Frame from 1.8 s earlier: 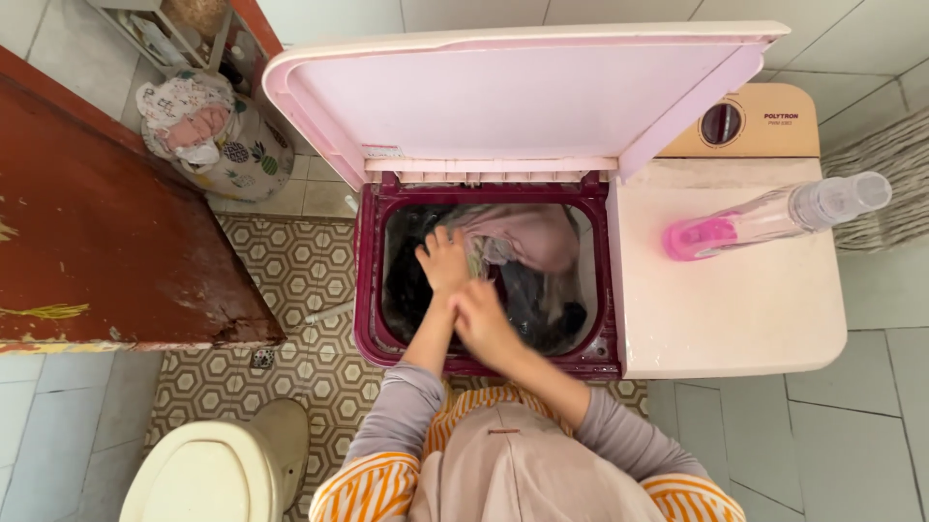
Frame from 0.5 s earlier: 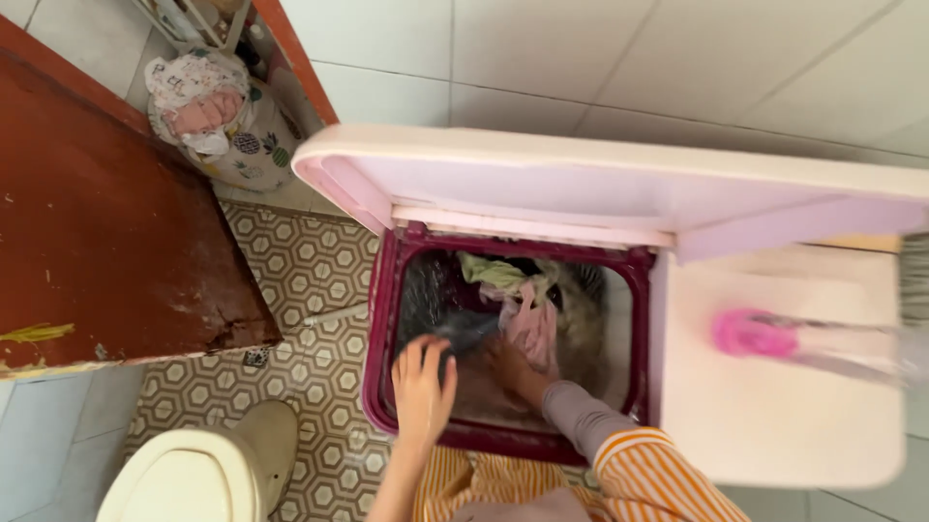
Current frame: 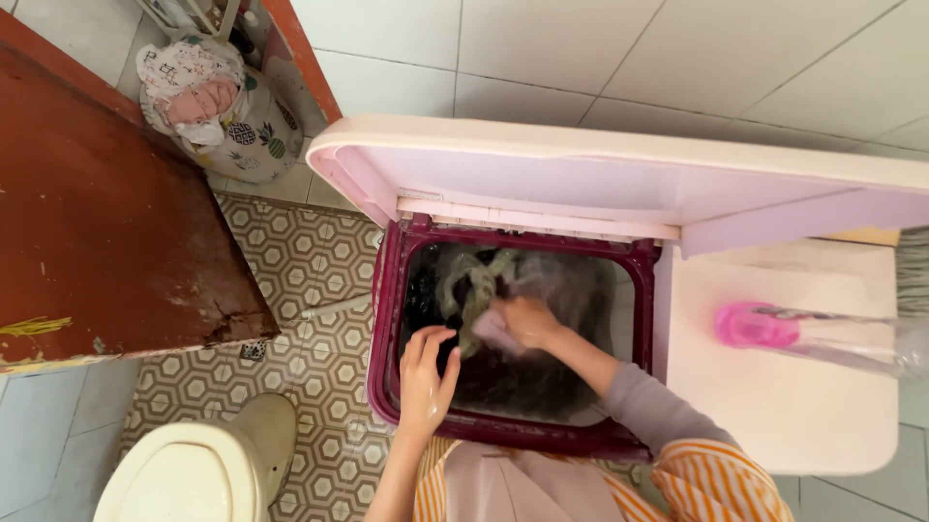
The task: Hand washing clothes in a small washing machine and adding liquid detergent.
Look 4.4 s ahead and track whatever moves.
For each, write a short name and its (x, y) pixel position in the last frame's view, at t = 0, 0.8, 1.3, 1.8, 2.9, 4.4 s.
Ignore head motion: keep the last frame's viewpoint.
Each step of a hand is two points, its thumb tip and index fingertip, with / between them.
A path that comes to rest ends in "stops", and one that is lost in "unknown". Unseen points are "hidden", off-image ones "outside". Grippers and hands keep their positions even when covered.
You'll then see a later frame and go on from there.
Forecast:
dusty pink garment: (498, 329) (477, 288) (471, 335) (641, 372) stops
left hand: (456, 352)/(450, 333) (449, 367)/(443, 347) (451, 360)/(447, 340) (462, 356)/(462, 338) (471, 341)/(469, 324) (491, 323)/(488, 304)
right hand: (497, 321)/(501, 314) (475, 330)/(477, 308) (510, 310)/(505, 293) (498, 301)/(510, 250) (534, 294)/(545, 252) (491, 327)/(485, 302)

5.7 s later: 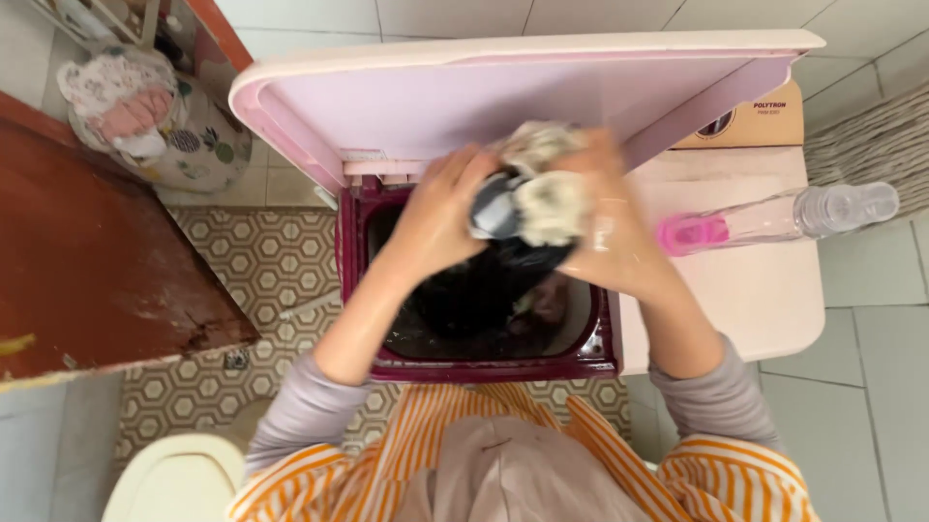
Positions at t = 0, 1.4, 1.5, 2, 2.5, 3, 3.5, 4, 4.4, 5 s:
black and white striped garment: (496, 210) (539, 250) (512, 256) (504, 290) (524, 257) (490, 280) (480, 267) (480, 267) (493, 225) hidden
left hand: (493, 228)/(502, 166) (461, 261)/(443, 230) (449, 277)/(440, 250) (481, 288)/(477, 244) (474, 254)/(467, 221) (437, 284)/(432, 263) (455, 314)/(450, 299) (458, 314)/(451, 302) (463, 317)/(456, 305) (478, 322)/(465, 304)
right hand: (520, 247)/(551, 172) (559, 199)/(557, 162) (519, 220)/(531, 192) (500, 271)/(499, 253) (563, 222)/(570, 207) (523, 281)/(522, 253) (493, 333)/(492, 312) (489, 335)/(489, 319) (482, 304)/(489, 243) (497, 254)/(483, 216)

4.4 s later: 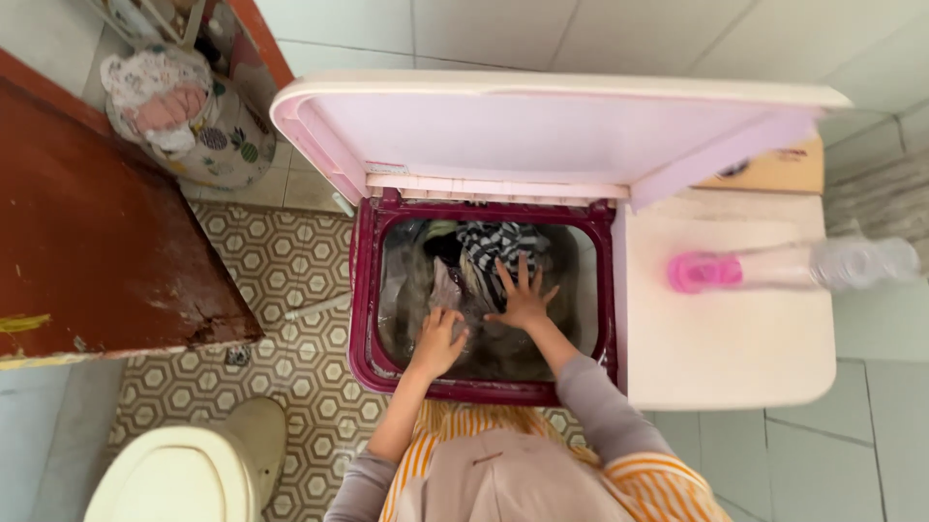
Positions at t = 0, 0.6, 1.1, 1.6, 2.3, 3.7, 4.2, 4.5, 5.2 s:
pastel multicolored garment: hidden hidden hidden hidden (417, 215) (534, 234) (588, 333) (574, 339) (574, 339)
light green cloth: hidden hidden hidden (472, 248) (508, 331) (558, 327) stops
left hand: (466, 331)/(460, 318) (481, 338)/(469, 319) (475, 339)/(467, 321) (446, 311)/(439, 299) (486, 314)/(494, 270) (462, 177)/(462, 150) (475, 291)/(478, 264) (467, 310)/(463, 294) (470, 315)/(470, 301)
right hand: (486, 320)/(498, 259) (505, 270)/(494, 231) (446, 303)/(437, 257) (468, 299)/(469, 277) (514, 308)/(522, 288) (549, 264)/(565, 186) (517, 313)/(521, 273) (497, 336)/(498, 305) (501, 326)/(499, 306)

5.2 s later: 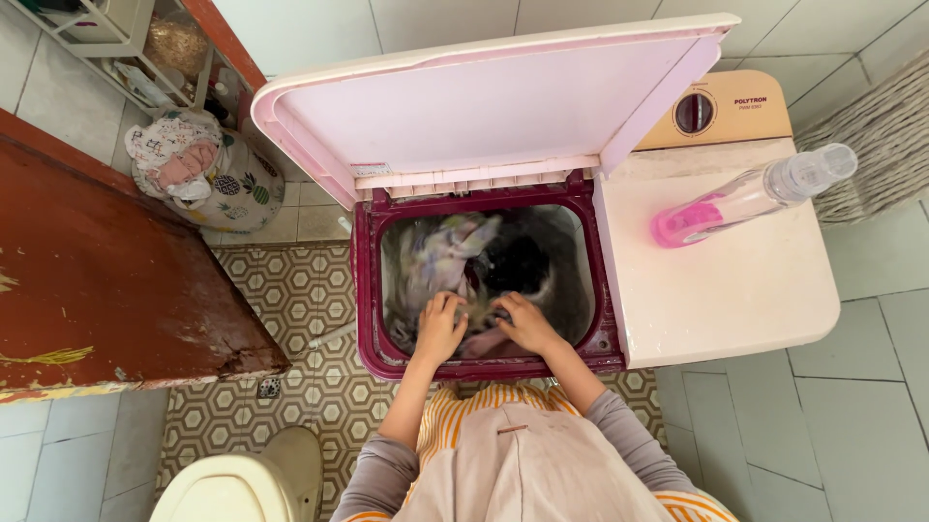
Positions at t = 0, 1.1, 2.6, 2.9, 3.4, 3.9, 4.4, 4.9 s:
left hand: (465, 316)/(463, 302) (464, 307)/(462, 295) (476, 326)/(473, 312) (476, 325)/(473, 309) (476, 324)/(473, 310) (449, 312)/(443, 299) (440, 322)/(435, 310) (436, 314)/(428, 300)
right hand: (497, 323)/(493, 304) (496, 326)/(492, 309) (493, 333)/(490, 316) (495, 333)/(491, 317) (495, 336)/(491, 321) (485, 306)/(482, 275) (462, 267)/(466, 234) (465, 282)/(486, 258)

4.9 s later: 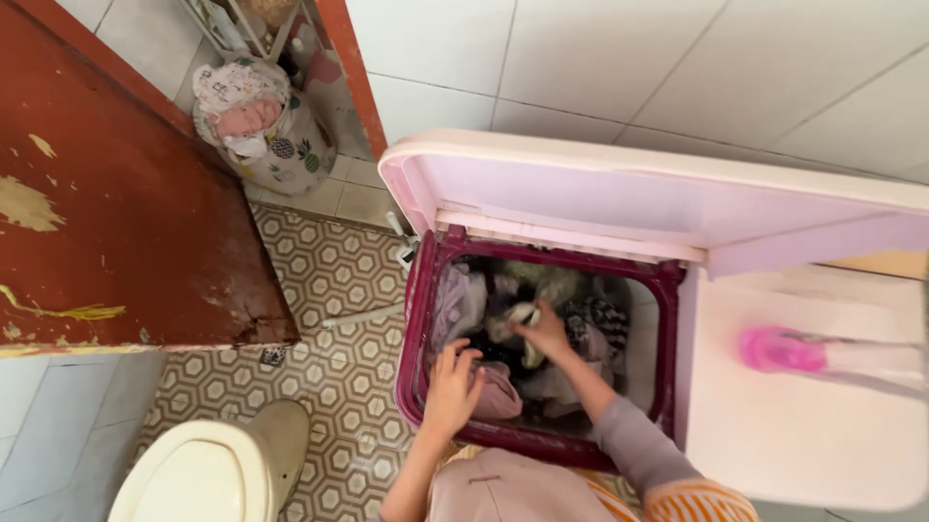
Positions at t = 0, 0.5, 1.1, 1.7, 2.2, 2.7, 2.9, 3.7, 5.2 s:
light pink floral garment: (459, 302) (459, 302) (459, 302) (459, 302) (577, 297) (562, 302) (523, 326) (553, 325) (576, 341)
cream patterned cloth: (518, 322) (537, 341) (606, 320) (510, 308) (578, 330) hidden hidden hidden hidden
left hand: (481, 371)/(477, 353) (512, 353)/(519, 319) (567, 331)/(568, 303) (483, 338)/(486, 314) (557, 294)/(558, 286) (563, 289)/(552, 275) (472, 260)/(463, 246) (486, 330)/(490, 313) (564, 345)/(561, 331)
right hand: (508, 325)/(533, 302) (533, 350)/(553, 337) (609, 336)/(644, 308) (549, 358)/(558, 316) (527, 339)/(544, 281) (550, 316)/(558, 286) (552, 324)/(545, 304) (591, 313)/(590, 298) (587, 341)/(579, 324)

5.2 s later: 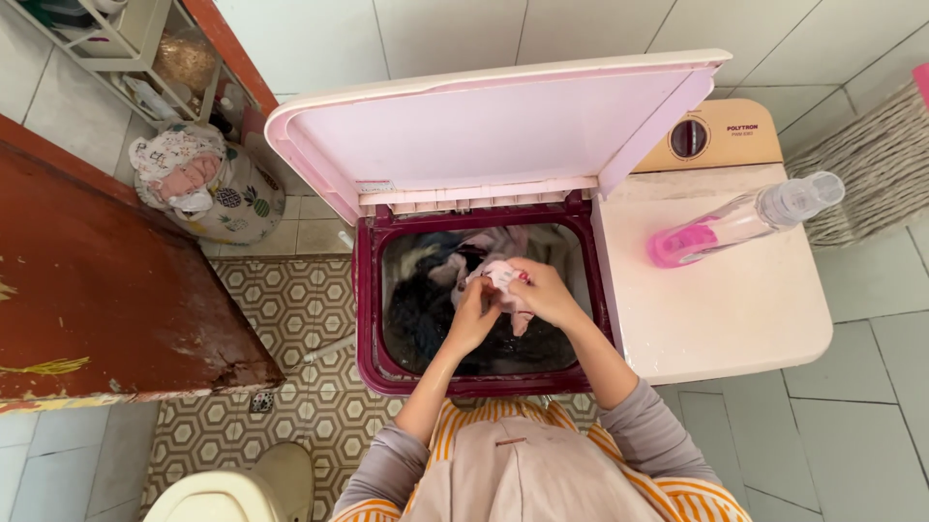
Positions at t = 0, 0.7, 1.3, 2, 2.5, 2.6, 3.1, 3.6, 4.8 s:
light pink floral garment: (505, 287) (535, 219) (487, 238) (488, 236) (508, 130) (509, 139) (476, 263) (468, 246) (446, 320)
left hand: (501, 297)/(495, 286) (503, 298)/(498, 263) (432, 259)/(440, 241) (466, 286)/(453, 229) (477, 255)/(472, 238) (475, 250)/(474, 230) (473, 243)/(472, 235) (454, 221)/(453, 210) (463, 331)/(459, 320)
right hand: (511, 282)/(502, 270) (565, 194)/(551, 156) (495, 208)/(495, 196) (495, 185)/(488, 195) outside/(612, 6) (616, 24)/(599, 24) (496, 286)/(501, 268) (480, 310)/(482, 290) (493, 353)/(492, 338)

